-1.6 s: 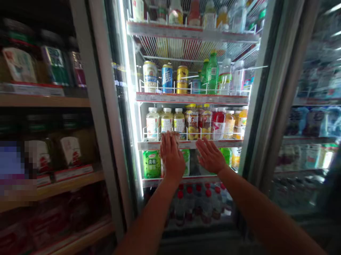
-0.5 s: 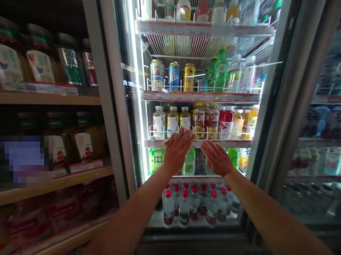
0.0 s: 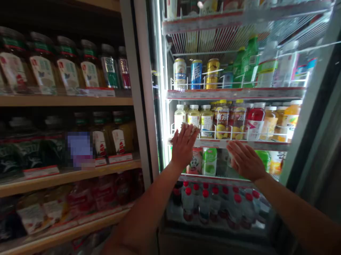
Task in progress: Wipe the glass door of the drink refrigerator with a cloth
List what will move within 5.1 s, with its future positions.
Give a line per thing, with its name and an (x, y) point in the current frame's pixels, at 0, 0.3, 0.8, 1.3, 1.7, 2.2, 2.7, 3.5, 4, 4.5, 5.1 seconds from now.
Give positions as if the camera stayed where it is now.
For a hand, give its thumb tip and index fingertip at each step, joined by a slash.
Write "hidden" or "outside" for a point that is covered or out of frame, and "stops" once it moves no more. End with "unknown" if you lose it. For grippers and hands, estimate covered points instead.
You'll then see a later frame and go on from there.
small whitish cloth: (185, 133) (190, 146) (189, 142) (188, 140) (192, 151) (201, 146) (199, 138) (173, 149) (174, 152) (170, 143) (195, 146)
left hand: (189, 143)/(198, 132) (192, 152)/(201, 144) (193, 150)/(200, 142) (188, 148)/(199, 140) (196, 157)/(203, 150) (203, 154)/(214, 146) (202, 147)/(212, 139) (176, 157)/(183, 149) (176, 162)/(180, 151) (173, 152)/(179, 142) (200, 154)/(205, 144)

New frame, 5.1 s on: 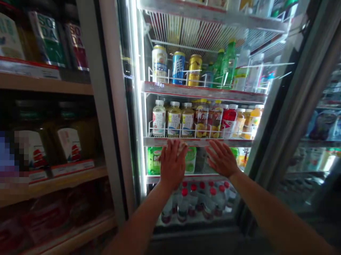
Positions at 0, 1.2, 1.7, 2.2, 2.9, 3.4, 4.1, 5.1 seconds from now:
small whitish cloth: (176, 148) (185, 114) (198, 127) (211, 130) (222, 129) (217, 121) (194, 138) (153, 118)
left hand: (181, 157)/(186, 145) (187, 129)/(198, 116) (202, 135)/(215, 127) (215, 139)/(225, 134) (222, 137)/(234, 133) (219, 131)/(231, 128) (193, 143)/(207, 141) (158, 132)/(170, 118)
right hand: (208, 158)/(205, 147) (208, 160)/(201, 152) stops

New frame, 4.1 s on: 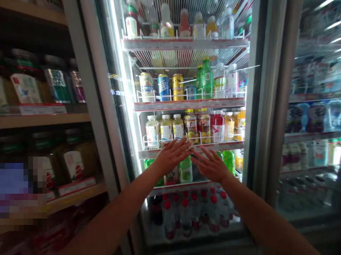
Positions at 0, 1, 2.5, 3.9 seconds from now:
small whitish cloth: (180, 147) (140, 134) (204, 143) (177, 171)
left hand: (180, 151)/(192, 148) (147, 145)/(154, 132) (206, 150)/(218, 142) (177, 175)/(189, 170)
right hand: (199, 166)/(191, 159) (199, 166)/(190, 159) (230, 149)/(237, 137) unknown

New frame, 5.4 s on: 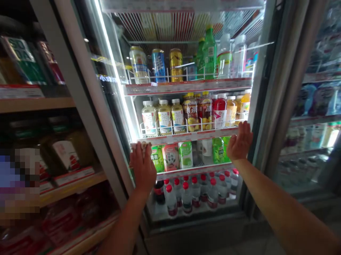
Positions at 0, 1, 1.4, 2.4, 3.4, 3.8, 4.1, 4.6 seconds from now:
small whitish cloth: (140, 150) (179, 137) (190, 142) (201, 146) (153, 156) (168, 146) (176, 144) (178, 157)
left hand: (148, 158)/(149, 145) (182, 150)/(190, 137) (192, 153)/(201, 143) (204, 156)/(214, 147) (157, 163)/(164, 152) (173, 149)/(171, 136) (179, 161)/(175, 147) (163, 141)/(156, 127)
right hand: (232, 136)/(241, 123) (232, 136)/(240, 123) (232, 136)/(240, 123) (232, 136)/(241, 122) (232, 136)/(240, 123) (194, 161)/(188, 144) (178, 153)/(176, 137) (180, 159)/(173, 153)

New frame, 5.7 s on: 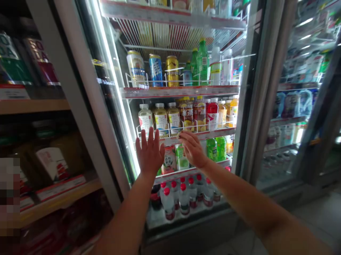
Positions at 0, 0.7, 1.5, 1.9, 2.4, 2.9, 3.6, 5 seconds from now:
small whitish cloth: (184, 137) (187, 152) (210, 147) (229, 141) (237, 147) (215, 146) (188, 141) (225, 134)
right hand: (184, 148)/(176, 142) (188, 160)/(179, 155) (211, 153)/(207, 144) (227, 144)/(227, 132) (237, 143)/(242, 134) (215, 151)/(212, 142) (192, 150)/(181, 144) (221, 144)/(221, 133)

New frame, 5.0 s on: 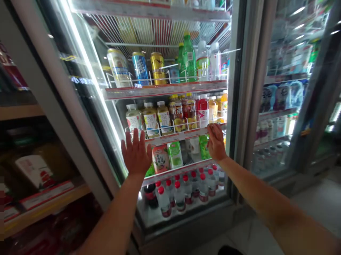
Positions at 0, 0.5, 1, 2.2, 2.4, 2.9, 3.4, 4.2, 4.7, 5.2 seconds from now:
small whitish cloth: (213, 131) (222, 131) (196, 134) (194, 124) (197, 136) (216, 122) (184, 118) (169, 118) (162, 126) (172, 108)
left hand: (150, 145)/(143, 131) (150, 145)/(143, 131) (150, 145)/(143, 131) (150, 144)/(142, 132) (150, 144)/(142, 132) (149, 145)/(143, 132) (148, 148)/(142, 135) (145, 143)/(143, 131) (141, 122)/(137, 106) (140, 121)/(136, 105)
right hand: (210, 142)/(208, 130) (215, 138)/(220, 125) (194, 145)/(189, 134) (191, 135)/(188, 123) (198, 141)/(193, 131) (212, 129)/(214, 116) (183, 131)/(177, 119) (169, 127)/(159, 115) (169, 130)/(154, 125) (173, 122)/(161, 111)

